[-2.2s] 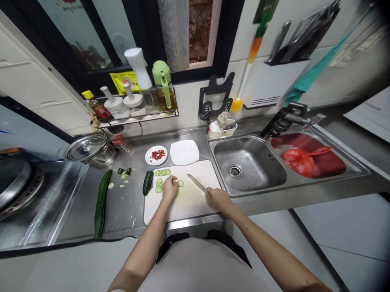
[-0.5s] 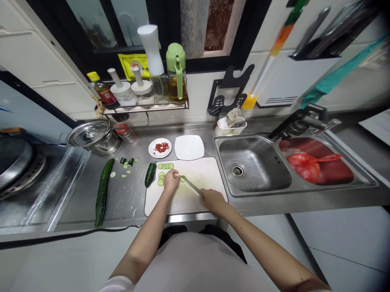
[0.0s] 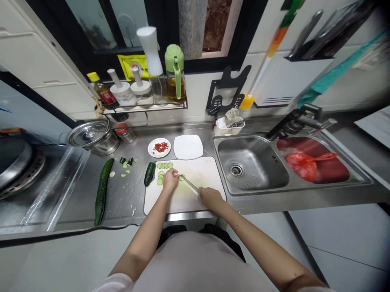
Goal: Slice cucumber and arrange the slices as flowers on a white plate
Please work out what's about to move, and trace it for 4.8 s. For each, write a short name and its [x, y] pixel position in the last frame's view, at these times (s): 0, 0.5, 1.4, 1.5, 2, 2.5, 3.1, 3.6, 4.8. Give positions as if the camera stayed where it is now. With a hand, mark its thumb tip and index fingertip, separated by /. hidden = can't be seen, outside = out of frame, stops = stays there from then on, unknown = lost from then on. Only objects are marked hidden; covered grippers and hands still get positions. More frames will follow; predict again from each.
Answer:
kitchen knife: [196, 189] [197, 191] [208, 182] [207, 181] [206, 180] [206, 180] [205, 180] [205, 181] [196, 192]
cucumber slice: [182, 178] [182, 177] [182, 177] [181, 178] [160, 184] [160, 183] hidden hidden [159, 185]
cucumber slice: [170, 165] [170, 165] [170, 165] [170, 165] [170, 165] [170, 165] [170, 164] [174, 168] [182, 177]
left hand: [177, 175]/[177, 173] [177, 175]/[177, 173] [179, 178]/[180, 176] [177, 179]/[178, 177] [155, 186]/[156, 184] [156, 186]/[159, 183] [170, 166]/[169, 160] [171, 168]/[173, 166] [177, 175]/[177, 174]
right hand: [203, 193]/[201, 194] [206, 196]/[204, 197] [212, 189]/[214, 190] [211, 188]/[213, 188] [210, 185]/[212, 186] [209, 185]/[211, 185] [210, 185]/[211, 186] [211, 186]/[211, 187] [203, 198]/[203, 198]

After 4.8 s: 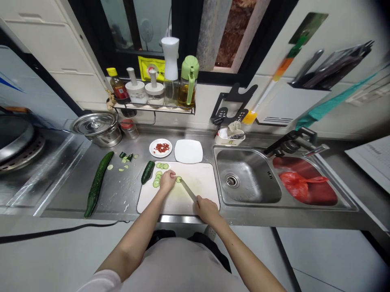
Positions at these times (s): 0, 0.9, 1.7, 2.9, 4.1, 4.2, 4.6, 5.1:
kitchen knife: [192, 195] [191, 194] [190, 193] [199, 198] [204, 185] stops
cucumber slice: [179, 179] [179, 179] [179, 179] [179, 179] [156, 186] [156, 186] hidden hidden
left hand: [174, 177]/[175, 175] [174, 177]/[175, 175] [175, 177]/[175, 175] [175, 177]/[175, 175] [152, 186]/[153, 185] [152, 186]/[154, 186] [158, 181]/[159, 177] [165, 167]/[166, 164]
right hand: [198, 202]/[198, 203] [197, 202]/[195, 202] [196, 200]/[194, 199] [204, 204]/[204, 204] [207, 191]/[208, 192] stops

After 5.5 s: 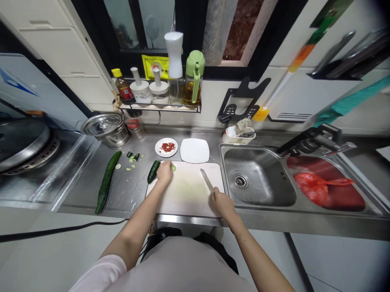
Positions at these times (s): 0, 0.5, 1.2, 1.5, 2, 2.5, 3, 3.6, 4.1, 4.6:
kitchen knife: [210, 187] [209, 189] [200, 197] [199, 197] [198, 196] [197, 193] [196, 192] [199, 196] [211, 190] [210, 186]
cucumber slice: [173, 168] [185, 178] [184, 178] [185, 178] [184, 178] [184, 178] [184, 178] [185, 178] [185, 178] [168, 189]
left hand: [170, 167]/[172, 166] [181, 178]/[182, 175] [179, 177]/[180, 174] [179, 176]/[180, 174] [179, 176]/[180, 174] [180, 176]/[180, 173] [180, 176]/[180, 174] [180, 176]/[181, 174] [184, 178]/[184, 176] [166, 188]/[166, 187]
right hand: [214, 194]/[214, 193] [214, 195]/[213, 194] [205, 203]/[205, 203] [205, 203]/[204, 203] [204, 202]/[202, 202] [202, 199]/[200, 198] [202, 199]/[200, 198] [206, 204]/[203, 203] [215, 197]/[215, 197] [214, 192]/[214, 192]

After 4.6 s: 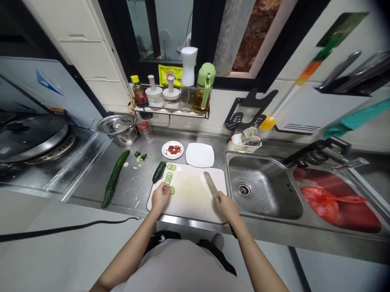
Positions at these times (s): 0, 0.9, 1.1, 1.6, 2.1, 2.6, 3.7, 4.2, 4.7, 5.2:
kitchen knife: [214, 191] [212, 190] [212, 189] [212, 190] [212, 192] [203, 200] [200, 198] [200, 196] [202, 200] [209, 207]
cucumber slice: [173, 168] [174, 168] [175, 167] [176, 169] [189, 181] stops
left hand: [170, 189]/[170, 188] [175, 171]/[174, 167] [173, 168]/[174, 166] [174, 168]/[176, 168] [186, 180]/[188, 179] [184, 179]/[185, 177] [184, 179]/[185, 177] [185, 179]/[185, 177] [184, 179]/[185, 177] [187, 182]/[187, 179]
right hand: [217, 197]/[217, 197] [215, 196]/[215, 196] [215, 196]/[214, 196] [216, 196]/[215, 197] [216, 197]/[215, 197] [208, 206]/[207, 207] [207, 205]/[205, 204] [206, 203]/[203, 202] [209, 208]/[206, 207] [215, 213]/[213, 213]

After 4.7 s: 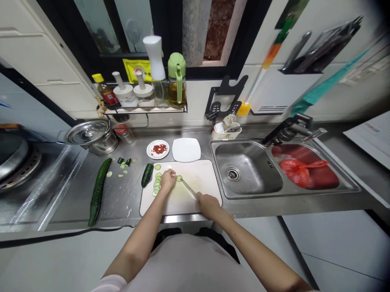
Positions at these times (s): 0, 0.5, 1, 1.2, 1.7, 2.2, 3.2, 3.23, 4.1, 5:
kitchen knife: [194, 193] [201, 199] [207, 183] [207, 182] [206, 181] [206, 181] [206, 182] [206, 182] [195, 191] [192, 191]
cucumber slice: [179, 178] [179, 178] [178, 179] [169, 186] [156, 193] stops
cucumber slice: [158, 167] [158, 167] [158, 167] [158, 167] [158, 167] [158, 167] [158, 164] [158, 164] [178, 177] [178, 176]
left hand: [174, 176]/[175, 174] [177, 178]/[177, 176] [176, 180]/[177, 178] [165, 187]/[166, 185] [151, 196]/[152, 193] [153, 185]/[154, 182] [157, 163]/[159, 162] [158, 163]/[160, 162] [173, 175]/[175, 174] [173, 174]/[174, 173]
right hand: [201, 200]/[199, 199] [208, 203]/[206, 203] [211, 189]/[212, 189] [210, 187]/[211, 186] [210, 187]/[210, 187] [209, 187]/[210, 187] [210, 188]/[209, 187] [210, 188]/[209, 187] [201, 195]/[200, 196] [199, 197]/[197, 197]

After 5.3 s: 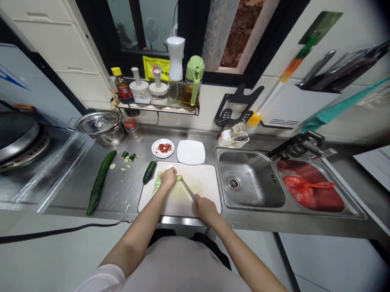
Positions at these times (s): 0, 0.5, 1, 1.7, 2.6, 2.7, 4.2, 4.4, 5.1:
kitchen knife: [192, 194] [191, 192] [190, 191] [191, 194] [192, 195] [191, 194] [203, 192] [203, 192] [216, 194]
cucumber slice: [180, 178] [180, 178] [180, 178] [180, 178] [179, 178] [180, 178] [157, 195] [156, 195] [154, 197]
left hand: [175, 175]/[176, 174] [174, 175]/[176, 173] [175, 175]/[176, 174] [175, 175]/[176, 174] [175, 175]/[176, 174] [175, 175]/[176, 174] [154, 196]/[153, 194] [152, 198]/[152, 195] [151, 197]/[151, 193]
right hand: [199, 202]/[196, 201] [198, 200]/[195, 199] [196, 198]/[194, 197] [197, 201]/[194, 199] [198, 202]/[195, 201] [197, 201]/[194, 199] [205, 199]/[206, 198] [205, 198]/[206, 198] [216, 189]/[215, 192]

